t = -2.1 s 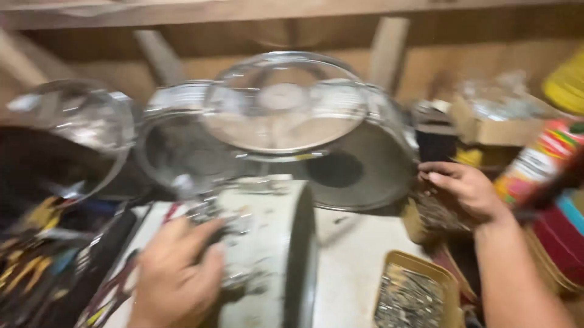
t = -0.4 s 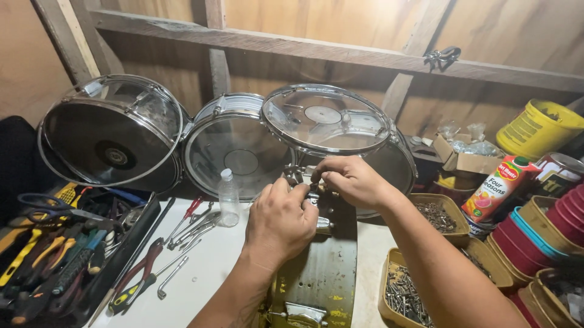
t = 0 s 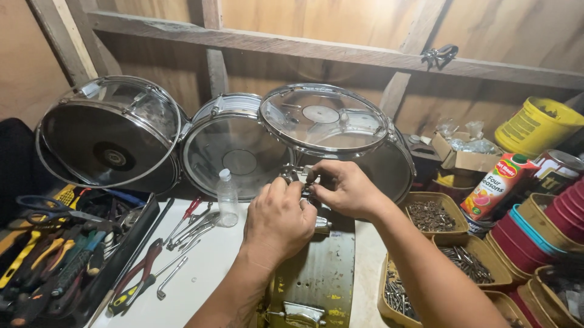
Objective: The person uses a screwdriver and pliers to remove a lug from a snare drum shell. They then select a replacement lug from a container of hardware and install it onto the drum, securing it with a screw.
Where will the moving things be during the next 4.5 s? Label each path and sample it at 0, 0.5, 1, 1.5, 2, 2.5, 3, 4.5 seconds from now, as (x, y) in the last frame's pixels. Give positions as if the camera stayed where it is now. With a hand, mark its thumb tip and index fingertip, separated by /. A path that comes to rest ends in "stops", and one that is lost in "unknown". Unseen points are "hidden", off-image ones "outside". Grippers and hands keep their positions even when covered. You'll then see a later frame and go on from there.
grey snare drum shell with yellow paint: (312, 262) (309, 261) (311, 260) (315, 258) (319, 259) (318, 252) (320, 254) (312, 266)
left hand: (304, 206)/(300, 188) (296, 193)/(302, 178) (298, 199)/(306, 182) (254, 170)/(263, 166) (218, 219)/(215, 220) (192, 275)/(193, 275) (191, 275)/(192, 265) (203, 259)/(197, 264)
right hand: (313, 188)/(306, 178) (318, 181)/(310, 178) (331, 176)/(317, 178) (327, 182)/(319, 178) (319, 184)/(320, 175) (312, 184)/(322, 182) (309, 185)/(321, 183) (313, 187)/(314, 174)

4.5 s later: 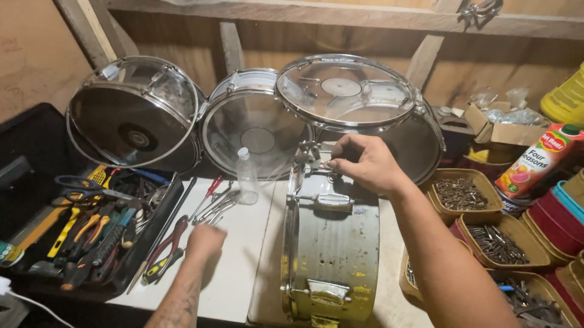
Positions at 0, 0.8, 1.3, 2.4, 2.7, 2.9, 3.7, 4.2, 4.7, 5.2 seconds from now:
grey snare drum shell with yellow paint: (332, 241) (334, 243) (337, 242) (330, 241) (361, 249) (358, 248) (345, 243) (338, 242) stops
chrome drum lug mechanism: (315, 159) (329, 161) (331, 165) (325, 153) (328, 152) (331, 151) (336, 154) (327, 161) stops
left hand: (226, 233)/(222, 237) (330, 159)/(330, 157) (335, 161)/(336, 159) (352, 104)/(365, 109) (491, 161)/(486, 163) (546, 151)/(543, 161) (328, 147)/(334, 134) (319, 171)/(325, 148) (318, 171)/(324, 138) (314, 151)/(318, 136)
right hand: (333, 162)/(334, 149) (338, 161)/(350, 141) (337, 159)/(350, 141) (329, 161)/(337, 136) (337, 159)/(337, 145) (351, 156)/(350, 142) (341, 161)/(347, 143) (335, 161)/(344, 142) stops

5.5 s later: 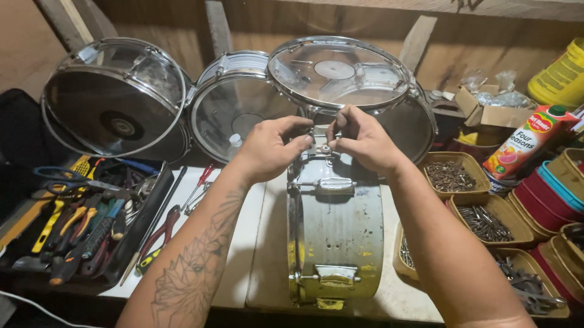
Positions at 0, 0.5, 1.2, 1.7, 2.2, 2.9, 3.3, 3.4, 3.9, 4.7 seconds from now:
grey snare drum shell with yellow paint: (336, 226) (335, 228) (331, 228) (331, 224) (331, 227) (332, 225) (332, 214) stops
chrome drum lug mechanism: (318, 141) (318, 141) (324, 146) (327, 146) (325, 148) (326, 145) (323, 152) stops
metal tension screw with knob: hidden hidden hidden (382, 186) (382, 186) (382, 186) hidden hidden hidden (410, 154)
left hand: (306, 136)/(313, 121) (307, 140)/(313, 125) (320, 150)/(322, 143) stops
right hand: (328, 145)/(338, 127) (330, 142)/(338, 124) (323, 143)/(333, 127) (333, 144)/(345, 129) (333, 144)/(343, 129) (332, 143)/(343, 130) (385, 124)/(388, 126) (389, 152)/(394, 154) (363, 195)/(362, 192) (402, 168)/(408, 151)

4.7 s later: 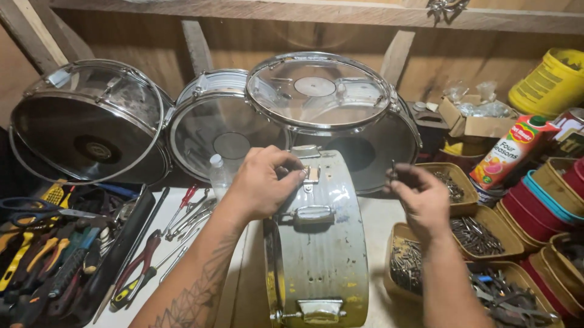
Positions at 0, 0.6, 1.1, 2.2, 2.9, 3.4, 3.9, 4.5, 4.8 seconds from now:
metal tension screw with knob: (392, 171) (333, 169) stops
right hand: (385, 186)/(390, 169) (348, 178)/(334, 166) (340, 178)/(329, 167) (340, 172)/(326, 165) (331, 167)/(327, 162) (333, 175)/(331, 162) (330, 177)/(329, 161) (329, 176)/(327, 162) (333, 169)/(329, 170)

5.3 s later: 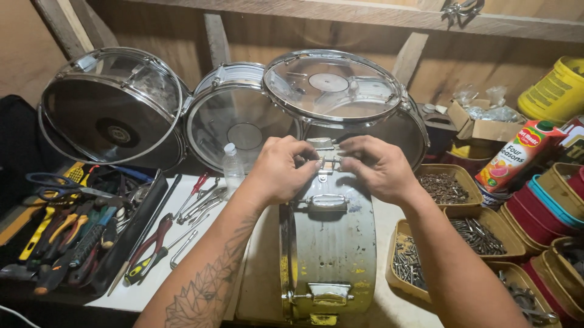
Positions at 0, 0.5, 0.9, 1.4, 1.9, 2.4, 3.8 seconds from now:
right hand: (339, 166)/(340, 156) (342, 165)/(342, 155) (343, 159)/(341, 157) (345, 160)/(346, 155) (433, 189)/(433, 184) (415, 239)/(409, 235) (399, 245)/(407, 244)

